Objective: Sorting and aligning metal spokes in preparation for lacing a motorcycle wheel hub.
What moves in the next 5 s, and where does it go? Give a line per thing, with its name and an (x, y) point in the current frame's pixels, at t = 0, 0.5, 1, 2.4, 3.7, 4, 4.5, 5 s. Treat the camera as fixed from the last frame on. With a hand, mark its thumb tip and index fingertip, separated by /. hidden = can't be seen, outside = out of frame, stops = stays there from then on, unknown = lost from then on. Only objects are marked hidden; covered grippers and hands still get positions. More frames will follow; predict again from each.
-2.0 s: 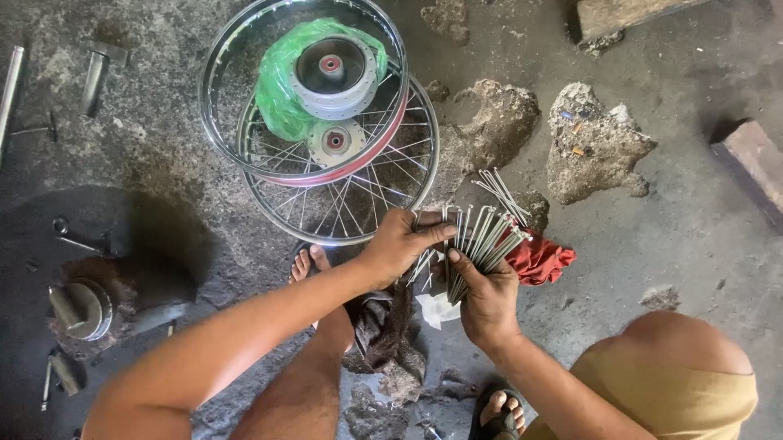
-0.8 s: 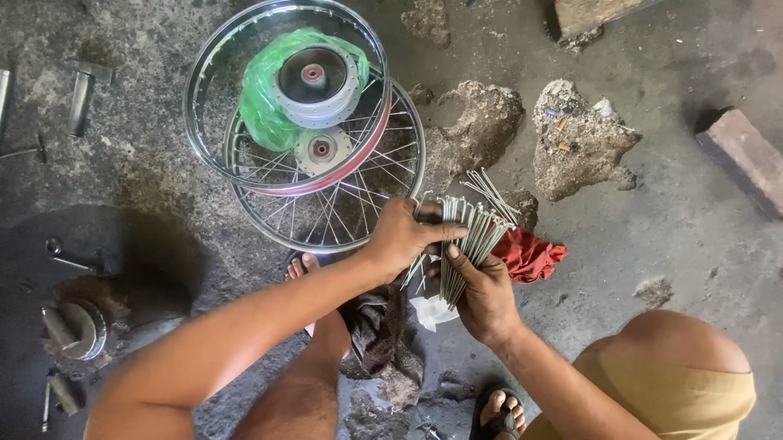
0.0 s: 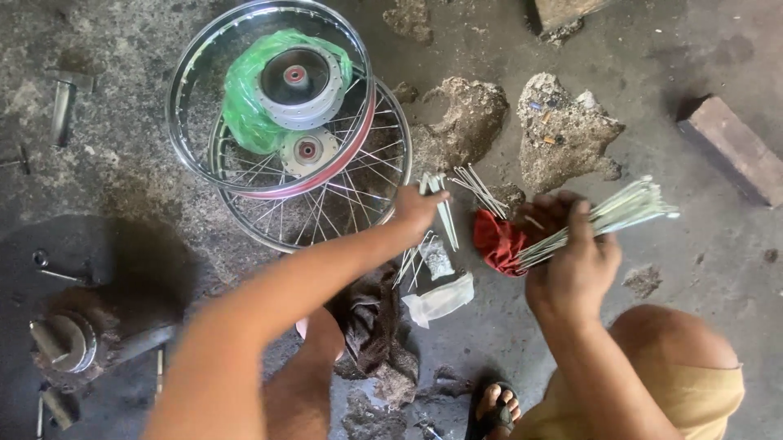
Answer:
large bundle of metal spokes: (599, 220) (583, 214) (494, 243) (443, 238) (445, 241) (440, 245) (434, 246) (437, 239)
small bunch of metal spokes: (442, 208) (459, 210) hidden hidden hidden hidden hidden hidden
left hand: (450, 194)/(426, 196) (458, 194)/(439, 197) (487, 202)/(461, 222) (425, 221)/(420, 219) (425, 214)/(420, 206) (431, 229)/(427, 211) (421, 196)/(408, 203) (431, 250)/(412, 249)
right hand: (589, 198)/(567, 194) (567, 202)/(545, 202) (484, 245)/(459, 238) (431, 245)/(421, 242) (420, 247)/(411, 239) (415, 252)/(403, 246) (409, 258)/(400, 256) (417, 253)/(413, 262)

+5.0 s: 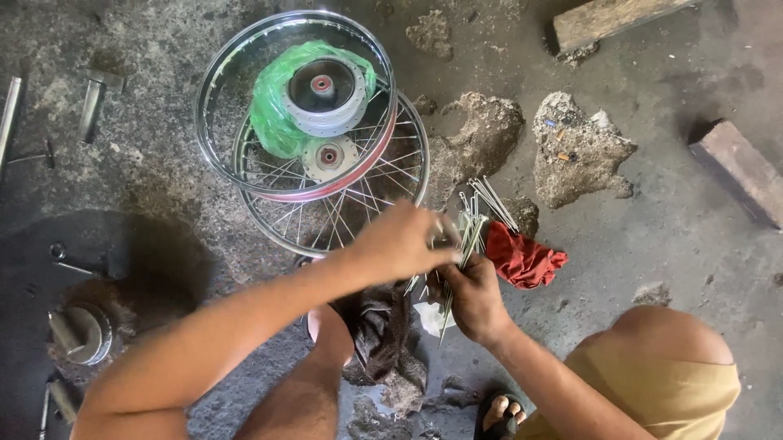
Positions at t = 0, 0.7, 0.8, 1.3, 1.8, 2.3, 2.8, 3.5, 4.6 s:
large bundle of metal spokes: (462, 244) (453, 241) (452, 245) (453, 243) (462, 239) (467, 245) (474, 249) stops
left hand: (458, 254)/(438, 253) (442, 226)/(446, 214) (454, 227)/(447, 218) (383, 123)/(384, 132) (435, 220)/(421, 224) (440, 234)/(432, 229) (440, 234)/(436, 227) (439, 233)/(438, 225) (448, 224)/(432, 209)
right hand: (440, 258)/(435, 267) (434, 267)/(433, 279) (431, 267)/(431, 279) (434, 263)/(431, 274) (441, 247)/(431, 252) (450, 249)/(440, 261) (459, 243)/(444, 252) (451, 247)/(445, 249) (445, 253)/(443, 256)

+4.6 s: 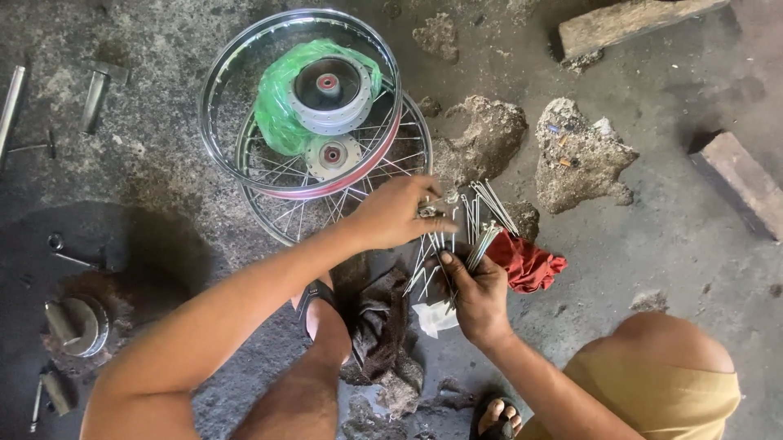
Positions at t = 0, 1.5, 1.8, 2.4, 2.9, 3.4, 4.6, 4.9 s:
large bundle of metal spokes: (480, 249) (472, 244) (458, 246) (459, 247) (458, 246) (458, 245) (474, 241) (468, 245)
left hand: (451, 226)/(434, 211) (443, 221)/(464, 208) (434, 230)/(452, 224) (416, 140)/(419, 177) (463, 237)/(450, 233) (395, 136)/(406, 170) (420, 178)/(407, 198) (440, 226)/(429, 219)
right hand: (447, 255)/(444, 258) (448, 257)/(442, 262) (432, 268)/(430, 278) (432, 256)/(428, 277) (436, 259)/(433, 276) (440, 258)/(439, 277) (453, 248)/(442, 249) (449, 245)/(442, 251)

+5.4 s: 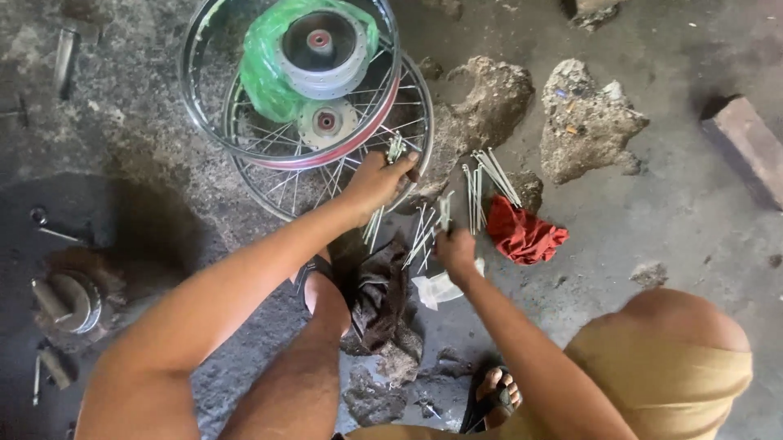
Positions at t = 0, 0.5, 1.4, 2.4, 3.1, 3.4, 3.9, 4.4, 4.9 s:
large bundle of metal spokes: (385, 183) (379, 186) (436, 226) (452, 226) (448, 228) (446, 226) stops
left hand: (407, 158)/(402, 182) (399, 163)/(393, 181) (452, 237)/(428, 228) (444, 216)/(436, 204) (450, 217)/(435, 213) (451, 217)/(437, 212) (444, 215)/(434, 208) (454, 220)/(436, 224) (448, 214)/(429, 218)
right hand: (441, 234)/(439, 234) (421, 248)/(429, 246) (434, 252)/(425, 243) (447, 237)/(447, 233) (447, 234)/(442, 234) (446, 234)/(435, 233) (447, 234)/(437, 238) stops

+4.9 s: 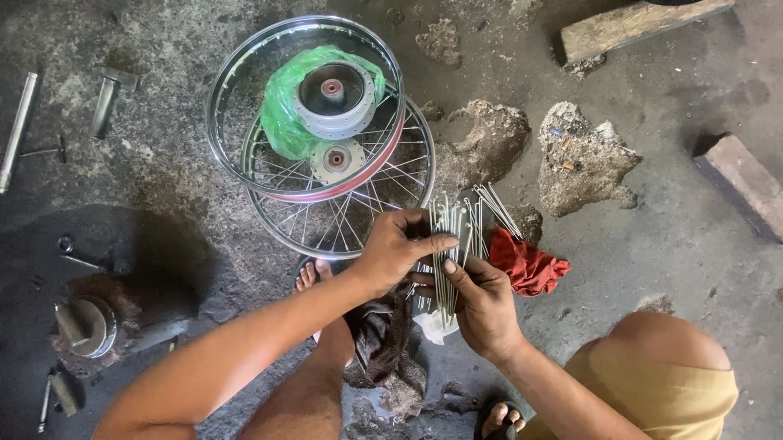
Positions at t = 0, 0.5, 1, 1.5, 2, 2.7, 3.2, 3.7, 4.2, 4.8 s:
large bundle of metal spokes: (448, 251) (447, 251) (450, 252) (448, 252) (451, 251) (484, 227) (575, 251) stops
bunch of metal spokes: (497, 210) (497, 210) (497, 210) (497, 210) (497, 210) (497, 210) (497, 210) (497, 210) (484, 195) (484, 182)
left hand: (455, 239)/(437, 242) (452, 238)/(440, 238) (452, 236)/(443, 235) (455, 236)/(443, 234) (449, 239)/(437, 241) (446, 258)/(444, 259) (408, 292)/(401, 280) (400, 288)/(397, 276) (393, 292)/(387, 283) (384, 287)/(375, 282)
right hand: (453, 264)/(447, 262) (453, 263)/(451, 266) (458, 259)/(451, 259) (460, 259)/(450, 256) (457, 259)/(452, 256) (468, 249)/(470, 258) (569, 272)/(586, 269) (469, 224)/(513, 194) (489, 217)/(499, 204) (485, 210)/(502, 198)

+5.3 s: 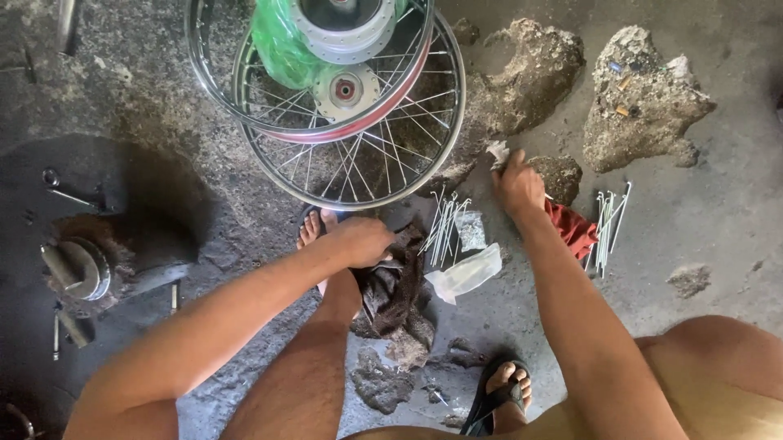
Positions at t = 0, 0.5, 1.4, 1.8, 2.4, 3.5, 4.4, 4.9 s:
bunch of metal spokes: (500, 156) (545, 133) (492, 184) (451, 195) (434, 306) (445, 300) (450, 297) (421, 313)
left hand: (388, 254)/(374, 247) (383, 254)/(373, 248) (398, 240)/(392, 234) (462, 172)/(450, 160) (456, 205)/(450, 199) (463, 211)/(456, 197) (467, 212)/(453, 204) (453, 188)/(449, 182)
right hand: (493, 177)/(522, 157) (527, 126)/(540, 124) (485, 169)/(485, 174) (463, 176)/(451, 183) (464, 226)/(456, 228) (471, 226)/(465, 235) (471, 226)/(466, 236) (462, 234)/(456, 242)

